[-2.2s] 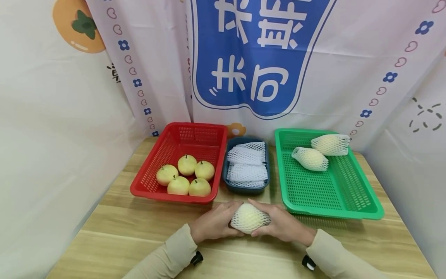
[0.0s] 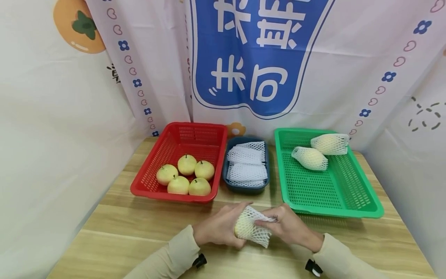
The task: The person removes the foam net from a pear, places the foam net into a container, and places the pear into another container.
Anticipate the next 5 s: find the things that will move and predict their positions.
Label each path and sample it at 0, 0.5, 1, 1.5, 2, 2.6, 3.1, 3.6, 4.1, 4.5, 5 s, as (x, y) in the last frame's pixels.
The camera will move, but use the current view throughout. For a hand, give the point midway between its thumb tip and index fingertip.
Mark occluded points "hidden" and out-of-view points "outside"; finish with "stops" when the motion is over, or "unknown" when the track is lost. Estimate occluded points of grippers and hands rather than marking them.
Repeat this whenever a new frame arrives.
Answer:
yellow pear: (244, 226) (241, 226) (240, 224) (232, 226) stops
white foam net: (254, 226) (252, 226) (254, 225) (268, 221) (269, 179) (250, 142) (244, 151) (245, 168) stops
left hand: (243, 221) (241, 222) (238, 224) (233, 229) (229, 230) stops
right hand: (247, 222) (243, 223) (250, 223) (261, 216) (265, 176) (246, 141) (238, 148) (237, 170) (240, 172) (253, 162) (268, 181)

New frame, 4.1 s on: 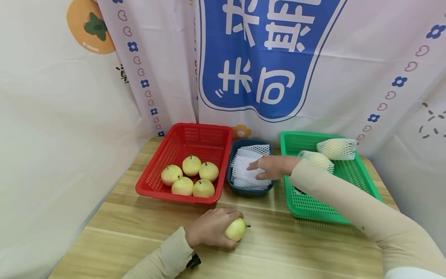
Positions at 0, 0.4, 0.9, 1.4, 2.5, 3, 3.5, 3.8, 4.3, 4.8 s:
yellow pear: (236, 229) (234, 228) (233, 229) (230, 229) (189, 140) (182, 143) (181, 151) (181, 151) (182, 156) (180, 156)
left hand: (234, 231) (233, 232) (232, 232) (230, 232) (189, 141) (181, 141) (179, 150) (179, 152) (179, 156) (179, 144)
right hand: (245, 175) (258, 165) (273, 184) unknown

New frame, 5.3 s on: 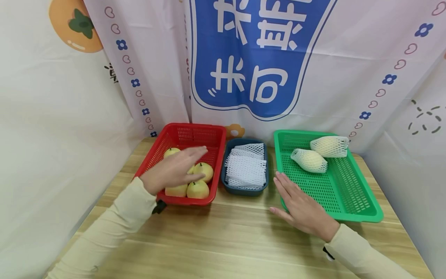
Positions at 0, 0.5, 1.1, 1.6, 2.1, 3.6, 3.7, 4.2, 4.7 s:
yellow pear: (311, 160) (311, 160) (311, 160) (311, 160) (305, 160) (299, 152) (296, 154) (267, 191) (251, 224)
white foam net: (309, 160) (309, 160) (309, 160) (309, 160) (302, 159) (295, 151) (292, 153) (263, 191) (246, 224)
left hand: (199, 164) (218, 194) stops

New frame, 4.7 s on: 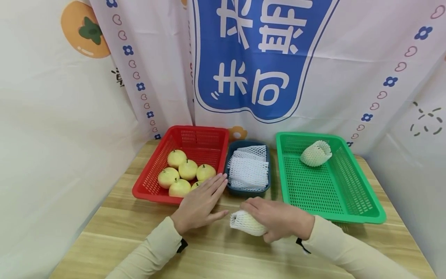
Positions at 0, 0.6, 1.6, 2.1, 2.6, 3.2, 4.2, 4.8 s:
yellow pear: (253, 223) (250, 232) (252, 229) (251, 230) (249, 231) (241, 229) (227, 226) (231, 227)
white foam net: (249, 222) (246, 232) (248, 229) (248, 231) (247, 231) (246, 231) (250, 227) (262, 194)
left hand: (222, 196) (221, 196) (232, 227) (239, 228) (238, 227) (234, 227) (228, 225) (228, 225)
right hand: (248, 220) (242, 230) (242, 228) (240, 226) (240, 226) (238, 227) (253, 226) (266, 189)

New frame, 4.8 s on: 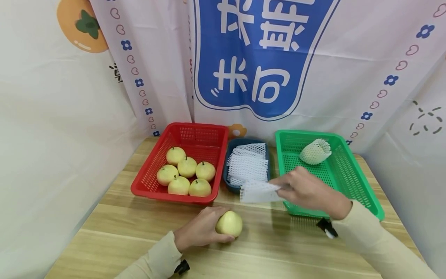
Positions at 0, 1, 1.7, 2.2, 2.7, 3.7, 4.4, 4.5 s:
yellow pear: (230, 225) (229, 225) (229, 225) (230, 223) (229, 223) (230, 223) (218, 201) (213, 187)
white foam net: (261, 192) (247, 148) (246, 165) (249, 156) stops
left hand: (227, 223) (227, 223) (227, 222) (228, 221) (228, 221) (229, 222) (215, 204) (210, 192)
right hand: (265, 188) (249, 144) (249, 171) (251, 158) (260, 159) (267, 193) stops

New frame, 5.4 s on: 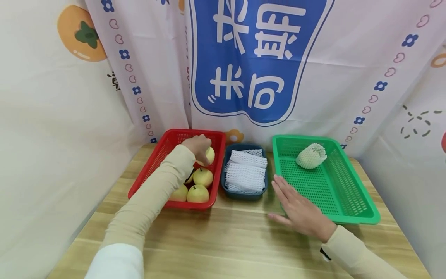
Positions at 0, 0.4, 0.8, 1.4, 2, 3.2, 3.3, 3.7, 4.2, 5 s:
left hand: (201, 158) (206, 161) (206, 163) (207, 162) (212, 168) (214, 194) stops
right hand: (265, 198) (265, 198) (265, 197) (264, 198) (263, 198) (267, 189) (273, 181) (303, 149) (302, 152) (300, 154)

